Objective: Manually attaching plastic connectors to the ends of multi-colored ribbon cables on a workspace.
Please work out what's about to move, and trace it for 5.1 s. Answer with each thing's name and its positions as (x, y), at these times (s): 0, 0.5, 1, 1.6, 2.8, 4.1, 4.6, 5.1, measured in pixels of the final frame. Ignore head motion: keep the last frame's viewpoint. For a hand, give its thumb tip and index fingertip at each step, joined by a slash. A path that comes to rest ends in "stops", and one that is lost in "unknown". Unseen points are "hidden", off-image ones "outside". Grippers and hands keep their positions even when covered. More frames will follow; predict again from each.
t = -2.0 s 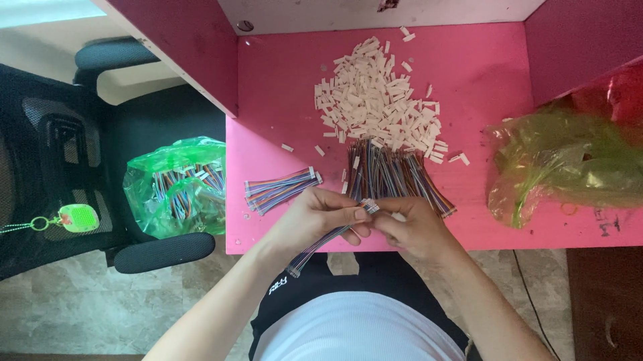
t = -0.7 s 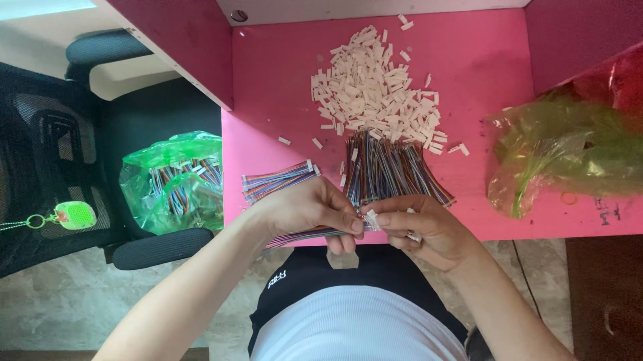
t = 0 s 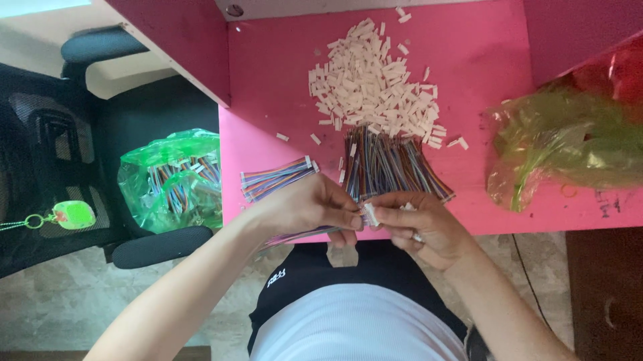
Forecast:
handful of white plastic connectors: (412, 222) (412, 225) (403, 218) (402, 212) (405, 219) (410, 222) stops
left hand: (359, 223)/(359, 228) (358, 227)/(359, 231) (355, 221)/(355, 227) (358, 219)/(356, 226) (356, 224)/(358, 229) (352, 207)/(356, 218) (356, 215)/(359, 213) (357, 208)/(352, 216)
right hand: (383, 213)/(373, 208) (383, 220)/(373, 212) (370, 219)/(365, 211) (371, 211)/(369, 202) (372, 222)/(366, 217) (380, 210)/(370, 203) stops

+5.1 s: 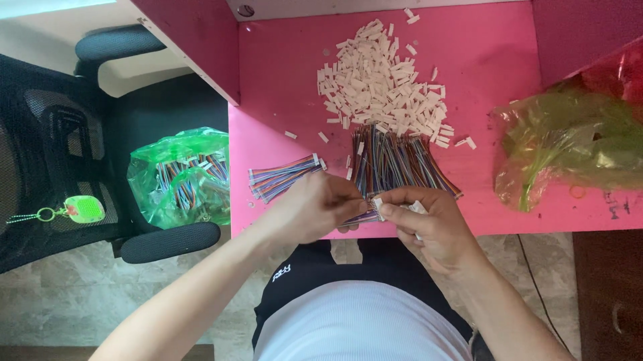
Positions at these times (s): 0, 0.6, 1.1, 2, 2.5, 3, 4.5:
multi-colored ribbon cable: (325, 222) (318, 217) (317, 202) (316, 198) (316, 201) (324, 204) (327, 209)
handful of white plastic connectors: (417, 218) (416, 223) (415, 224) (415, 223) (414, 223) (411, 217) (402, 218)
left hand: (365, 205)/(359, 214) (360, 205)/(357, 208) (365, 204)/(365, 191) (362, 205)/(359, 195) (365, 207)/(365, 195) (366, 204)/(361, 200) (361, 212)/(364, 204)
right hand: (386, 210)/(378, 203) (387, 211)/(381, 205) (389, 200)/(381, 198) (390, 200)/(382, 195) (388, 205)/(379, 201) (383, 200)/(377, 195) (379, 199)/(370, 197)

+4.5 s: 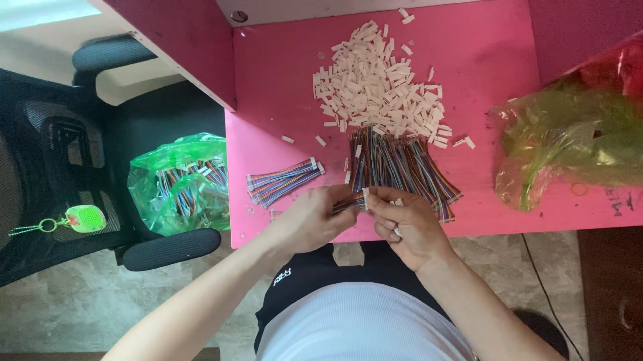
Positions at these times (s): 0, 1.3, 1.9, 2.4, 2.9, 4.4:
multi-colored ribbon cable: (320, 212) (324, 228) (319, 217) (294, 177) (288, 179) (288, 179)
white plastic connector: (367, 199) (368, 207) (363, 204) (323, 174) hidden hidden
handful of white plastic connectors: (398, 218) (405, 218) (397, 216) (418, 230) (437, 243) (434, 223)
multi-colored ribbon cable: hidden hidden hidden hidden (397, 175) (362, 242)
left hand: (356, 212)/(359, 204) (350, 206)/(347, 205) (350, 204)/(353, 200) (315, 177)/(315, 164) (400, 193)/(411, 198) (389, 200)/(394, 206)
right hand: (375, 198)/(366, 197) (376, 207)/(364, 198) (370, 205)/(361, 197) (435, 221)/(456, 218) (419, 201)/(413, 207) (404, 178)/(387, 189)

